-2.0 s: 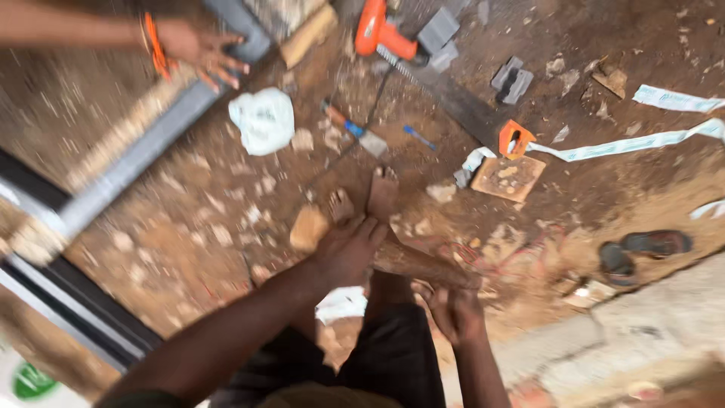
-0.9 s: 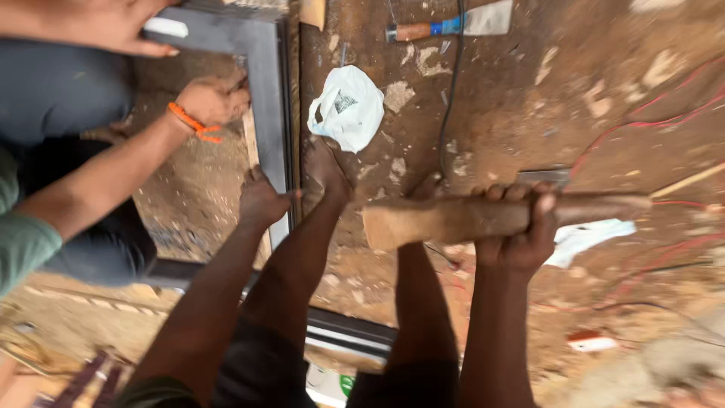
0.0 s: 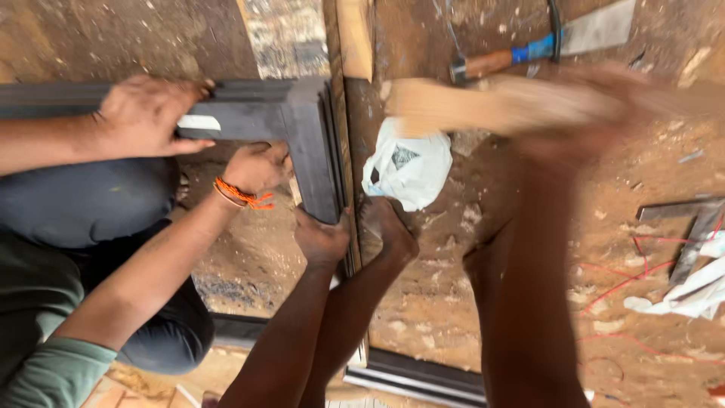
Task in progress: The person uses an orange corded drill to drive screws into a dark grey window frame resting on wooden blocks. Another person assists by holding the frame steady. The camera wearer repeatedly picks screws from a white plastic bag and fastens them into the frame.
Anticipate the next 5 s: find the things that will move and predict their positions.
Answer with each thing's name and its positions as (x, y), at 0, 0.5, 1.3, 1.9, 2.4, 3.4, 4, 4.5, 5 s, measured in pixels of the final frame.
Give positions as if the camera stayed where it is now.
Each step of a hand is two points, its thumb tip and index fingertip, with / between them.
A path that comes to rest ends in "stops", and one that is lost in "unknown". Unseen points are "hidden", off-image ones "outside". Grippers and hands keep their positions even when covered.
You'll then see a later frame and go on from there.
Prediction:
wooden club mallet: (544, 104) (512, 99) outside outside (584, 193) (679, 294) (649, 291) stops
dark grey window frame: (319, 187) (321, 176) (359, 212) (370, 191) (387, 201) (414, 253) (391, 275) stops
left hand: (347, 206)/(308, 202) (356, 196)/(324, 179) (372, 214)/(342, 190) (384, 222)/(351, 193) (402, 225)/(366, 196) (385, 290)/(366, 260) (371, 381)/(365, 357) (346, 377)/(343, 354) (337, 396)/(334, 375)
right hand: (580, 117)/(557, 115) (567, 167)/(550, 158) (555, 206)/(544, 196) outside (634, 179)/(627, 174) (702, 317)/outside outside outside outside

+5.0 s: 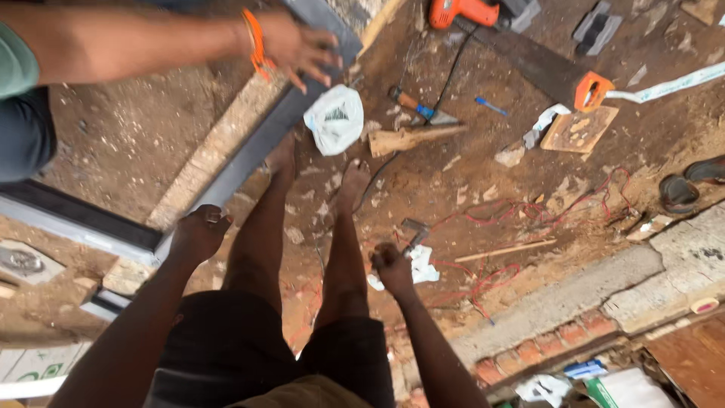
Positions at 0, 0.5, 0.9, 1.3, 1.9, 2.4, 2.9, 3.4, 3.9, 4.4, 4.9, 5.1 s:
left hand: (230, 221)/(218, 214) (277, 281)/(251, 251) (289, 262)/(267, 235) (294, 255)/(271, 228) (297, 254)/(276, 232) (302, 252)/(281, 235) (325, 253)/(312, 249) (311, 245)/(311, 249) (309, 259)/(311, 253) (313, 265)/(312, 261) (312, 260)/(312, 252) (313, 261)/(313, 255)
right hand: (373, 255)/(377, 252) (403, 271)/(407, 269) (400, 252)/(403, 249) (406, 247)/(409, 246) (406, 245)/(409, 242) (413, 238)/(415, 233) (332, 201)/(334, 187) (214, 67)/(240, 53) (249, 48)/(260, 53) (241, 40)/(245, 47) (232, 35)/(242, 52) (239, 49)/(248, 53)

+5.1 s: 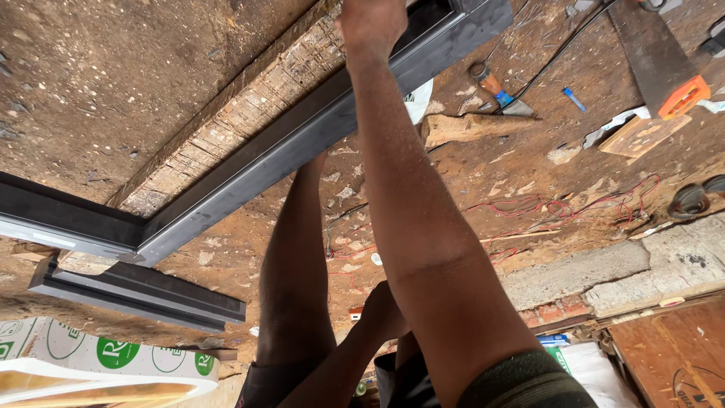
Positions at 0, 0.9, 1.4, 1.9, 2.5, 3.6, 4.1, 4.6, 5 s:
left hand: (418, 307)/(415, 296) (420, 290)/(411, 281) (426, 283)/(412, 275) (425, 279)/(411, 273) (421, 275)/(408, 271) (444, 266)/(430, 264) (445, 263)/(430, 262) (448, 267)/(432, 267) (450, 270)/(433, 269)
right hand: (348, 0)/(359, 8) outside/(366, 7) (462, 83)/(499, 5) (478, 60)/outside (495, 64)/(490, 16) outside unknown

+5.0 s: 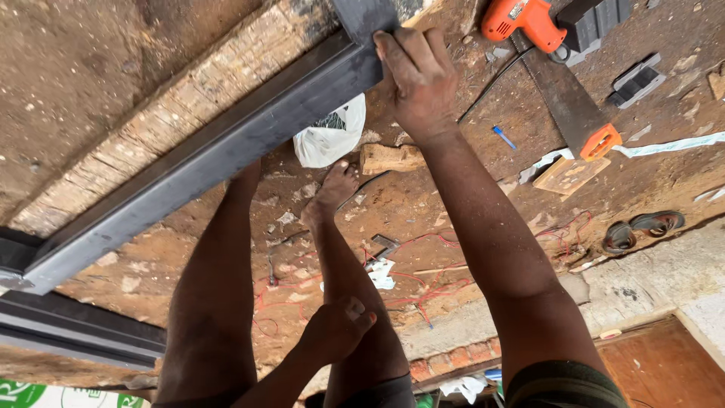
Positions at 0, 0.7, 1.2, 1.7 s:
right hand: (381, 50)/(378, 32) (405, 90)/(375, 44) (395, 88)/(376, 38) (391, 91)/(371, 34)

